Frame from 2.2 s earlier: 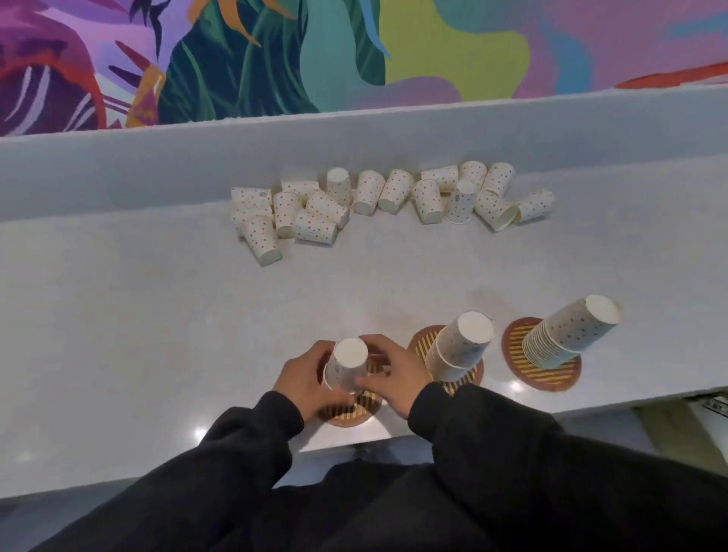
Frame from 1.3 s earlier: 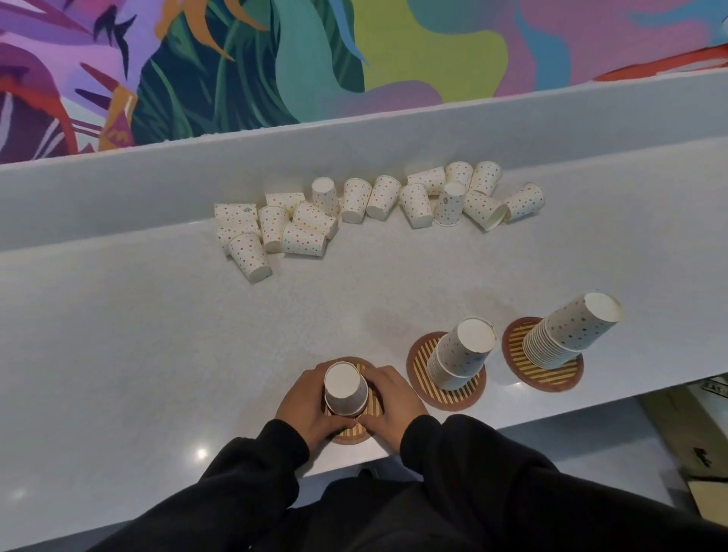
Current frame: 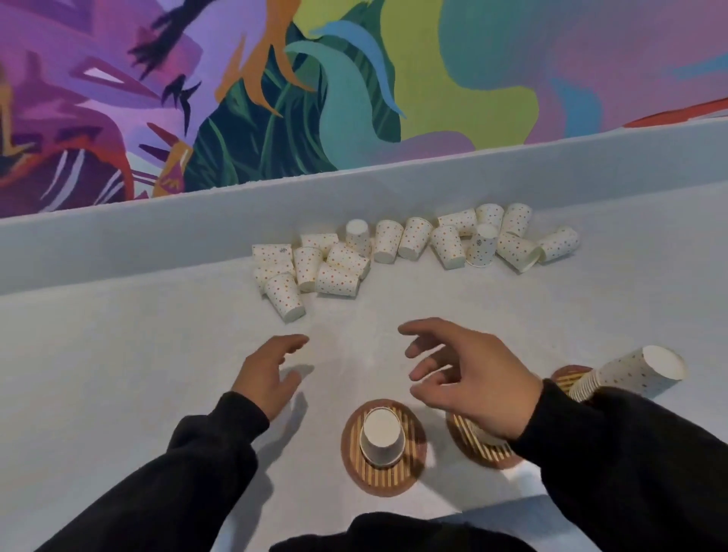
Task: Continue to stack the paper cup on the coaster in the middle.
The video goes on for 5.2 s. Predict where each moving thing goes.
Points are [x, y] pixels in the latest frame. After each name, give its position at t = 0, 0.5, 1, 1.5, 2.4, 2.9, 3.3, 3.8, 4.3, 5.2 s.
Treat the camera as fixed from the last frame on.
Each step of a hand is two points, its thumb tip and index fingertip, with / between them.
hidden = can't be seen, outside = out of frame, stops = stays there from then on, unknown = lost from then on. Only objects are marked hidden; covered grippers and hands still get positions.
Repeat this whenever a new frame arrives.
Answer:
dotted paper cup: [284, 297] [287, 300] [286, 311] [296, 308] [296, 295] [293, 294] [302, 291] hidden hidden hidden
dotted paper cup: [338, 281] [338, 281] [331, 289] [341, 300] [311, 285] [308, 286] [316, 284] hidden hidden hidden
dotted paper cup: [349, 261] [349, 261] [349, 261] [349, 261] [349, 262] [352, 274] [347, 277] [318, 284] [330, 311] [387, 427]
left hand: [295, 373]/[306, 342] [273, 309]/[288, 284] [268, 325]/[279, 295] [294, 324]/[283, 297] [302, 290]/[292, 283] [296, 288]/[282, 284] [305, 287]/[292, 279] [313, 299]/[303, 290] [348, 348]/[338, 312] [405, 464]/[384, 404]
right hand: [410, 393]/[400, 332] [348, 284]/[352, 263] [337, 300]/[343, 274] [356, 304]/[347, 284] [349, 287]/[358, 257] [357, 277]/[363, 261] [355, 286]/[347, 263] [330, 287]/[326, 257] [336, 306]/[349, 308] [404, 454]/[396, 410]

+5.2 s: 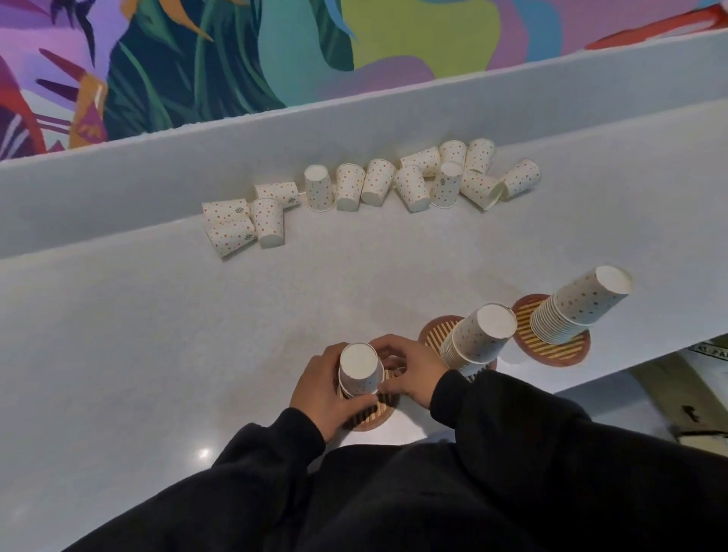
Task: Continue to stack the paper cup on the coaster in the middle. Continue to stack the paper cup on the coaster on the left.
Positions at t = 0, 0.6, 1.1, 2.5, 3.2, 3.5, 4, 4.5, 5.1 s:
dotted paper cup: [231, 236] [231, 236] [231, 236] [246, 260] [262, 240] hidden hidden hidden hidden
dotted paper cup: [268, 222] [268, 222] [268, 222] [286, 243] [274, 227] [285, 219] [303, 229] hidden hidden
dotted paper cup: [225, 212] [225, 212] [225, 212] [225, 212] [225, 212] [245, 227] [219, 190] [279, 209] [345, 331]
left hand: [380, 400]/[356, 348] [376, 408]/[362, 359] [362, 411]/[347, 338] [244, 269]/[229, 250] [272, 240]/[263, 229] [261, 237]/[242, 215] [245, 207]/[218, 199] [297, 233]/[277, 201] [361, 364]/[336, 307]
right hand: [379, 392]/[369, 353] [368, 395]/[366, 351] [379, 379]/[374, 334] [289, 233]/[272, 219] [269, 222]/[275, 223] [276, 216]/[284, 206] [294, 228]/[298, 214] [308, 232]/[303, 206] [371, 351]/[362, 312]

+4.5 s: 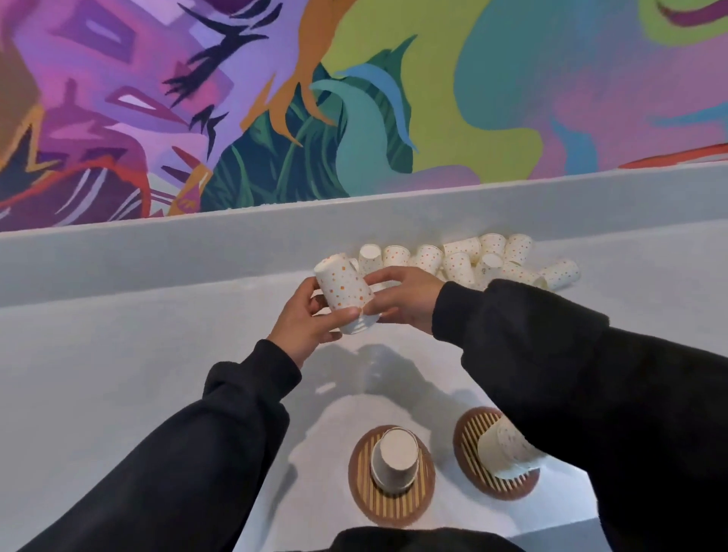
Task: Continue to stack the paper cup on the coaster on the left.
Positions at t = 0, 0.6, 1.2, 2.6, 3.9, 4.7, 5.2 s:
dotted paper cup: [344, 290] [396, 417] [402, 441] [393, 468] [390, 457] stops
dotted paper cup: [338, 269] [338, 269] [338, 269] [338, 269] [338, 269] [339, 279] [331, 290]
dotted paper cup: [370, 257] [370, 257] [370, 257] [370, 257] [370, 257] [368, 276] [365, 281]
left hand: [357, 315]/[340, 281] [407, 455]/[386, 390] [418, 483]/[394, 418] [400, 508]/[393, 453] [331, 302]/[333, 278] [332, 296]/[328, 273] [333, 305]/[322, 283]
right hand: [366, 313]/[362, 288] [416, 441]/[409, 398] [417, 471]/[417, 417] [394, 500]/[396, 438] [409, 283]/[411, 271] [371, 281]/[373, 267] [379, 259]/[387, 266]

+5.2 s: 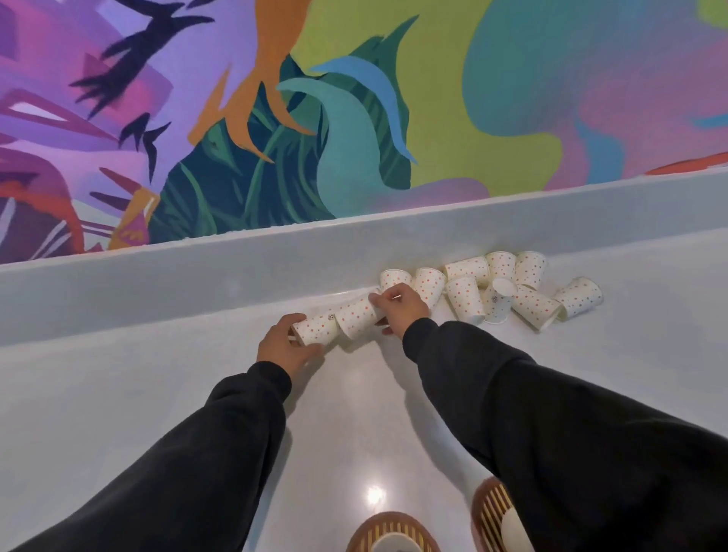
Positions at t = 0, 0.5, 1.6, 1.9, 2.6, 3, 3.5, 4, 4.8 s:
dotted paper cup: [357, 316] [344, 317] [328, 325] hidden hidden hidden hidden hidden hidden
dotted paper cup: [395, 280] [395, 280] [367, 281] [350, 317] [332, 325] [337, 318] hidden hidden hidden
dotted paper cup: [428, 286] [428, 286] [428, 286] [428, 286] [392, 281] [364, 285] [394, 338] [400, 525] outside
left hand: [320, 348]/[306, 320] [338, 333]/[332, 330] [315, 334]/[312, 330] [333, 326]/[334, 323] [312, 336]/[315, 333] [324, 322]/[328, 318] [384, 393]/[378, 344] outside/[379, 496] outside/[372, 544]
right hand: [373, 294]/[383, 300] [376, 294]/[368, 295] [379, 273]/[379, 276] [360, 327]/[362, 303] [395, 292]/[383, 269] [377, 273]/[378, 270] [398, 360]/[407, 314] [566, 534]/[557, 470] outside/[416, 541]

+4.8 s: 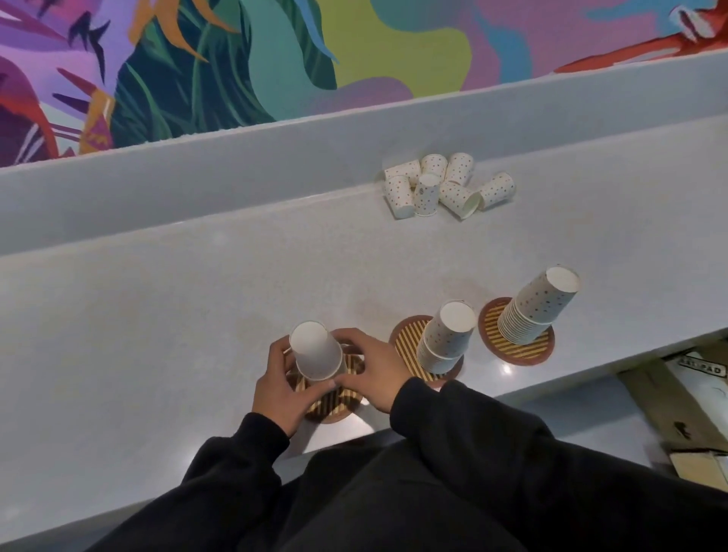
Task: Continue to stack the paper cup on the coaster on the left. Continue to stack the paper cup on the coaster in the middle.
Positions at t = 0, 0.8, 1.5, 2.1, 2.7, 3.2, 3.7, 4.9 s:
left hand: [340, 385]/[300, 337] [342, 400]/[316, 361] [437, 395]/[413, 355] [428, 378]/[407, 342] [427, 378]/[407, 344] [430, 380]/[398, 348] [420, 404]/[408, 384] [474, 310]/[469, 307]
right hand: [335, 381]/[332, 335] [342, 386]/[339, 355] [458, 373]/[459, 335] [436, 373]/[435, 333] [432, 369]/[432, 330] [474, 369]/[475, 341] [490, 386]/[498, 352] [561, 293]/[558, 278]

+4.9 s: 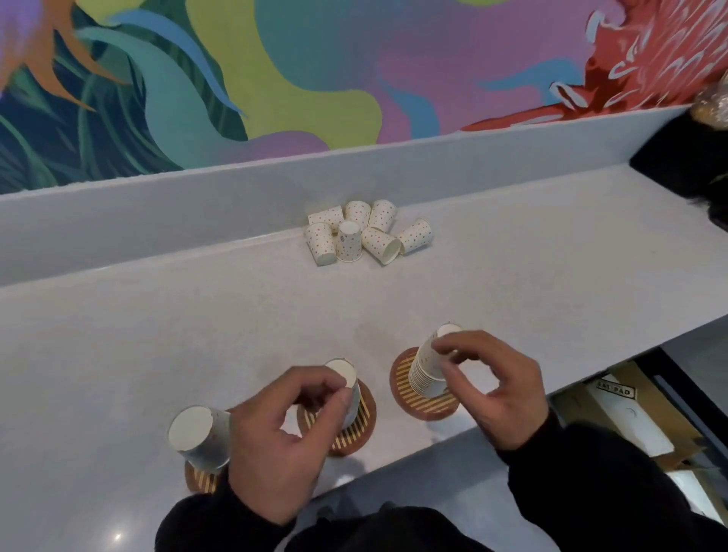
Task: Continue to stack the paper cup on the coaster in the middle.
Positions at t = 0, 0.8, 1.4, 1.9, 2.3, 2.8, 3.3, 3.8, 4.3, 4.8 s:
dotted paper cup: [414, 237] [418, 230] [414, 253] [425, 250] [418, 252] hidden hidden hidden hidden hidden
dotted paper cup: [381, 245] [381, 245] [382, 236] [387, 243] [402, 223] [408, 230] [413, 239] [406, 241] hidden hidden
dotted paper cup: [348, 239] [348, 239] [348, 239] [348, 239] [348, 239] [345, 230] [351, 241] [379, 220] [390, 244] [411, 252]
left hand: [343, 393]/[341, 389] [389, 217]/[390, 210] [404, 244]/[389, 250] [412, 253]/[375, 238] [424, 221]/[393, 217] [386, 238]/[386, 226] [362, 243]/[365, 227] [387, 187]/[375, 187] [396, 210]/[384, 217] [339, 237]/[299, 245]
right hand: [443, 360]/[440, 344] [430, 231]/[420, 213] [429, 255]/[414, 240] [427, 251]/[431, 238] [416, 247]/[420, 230] [410, 243]/[415, 228] [415, 250]/[418, 242] [407, 246]/[408, 231] [400, 251]/[402, 240] [420, 258]/[421, 256]

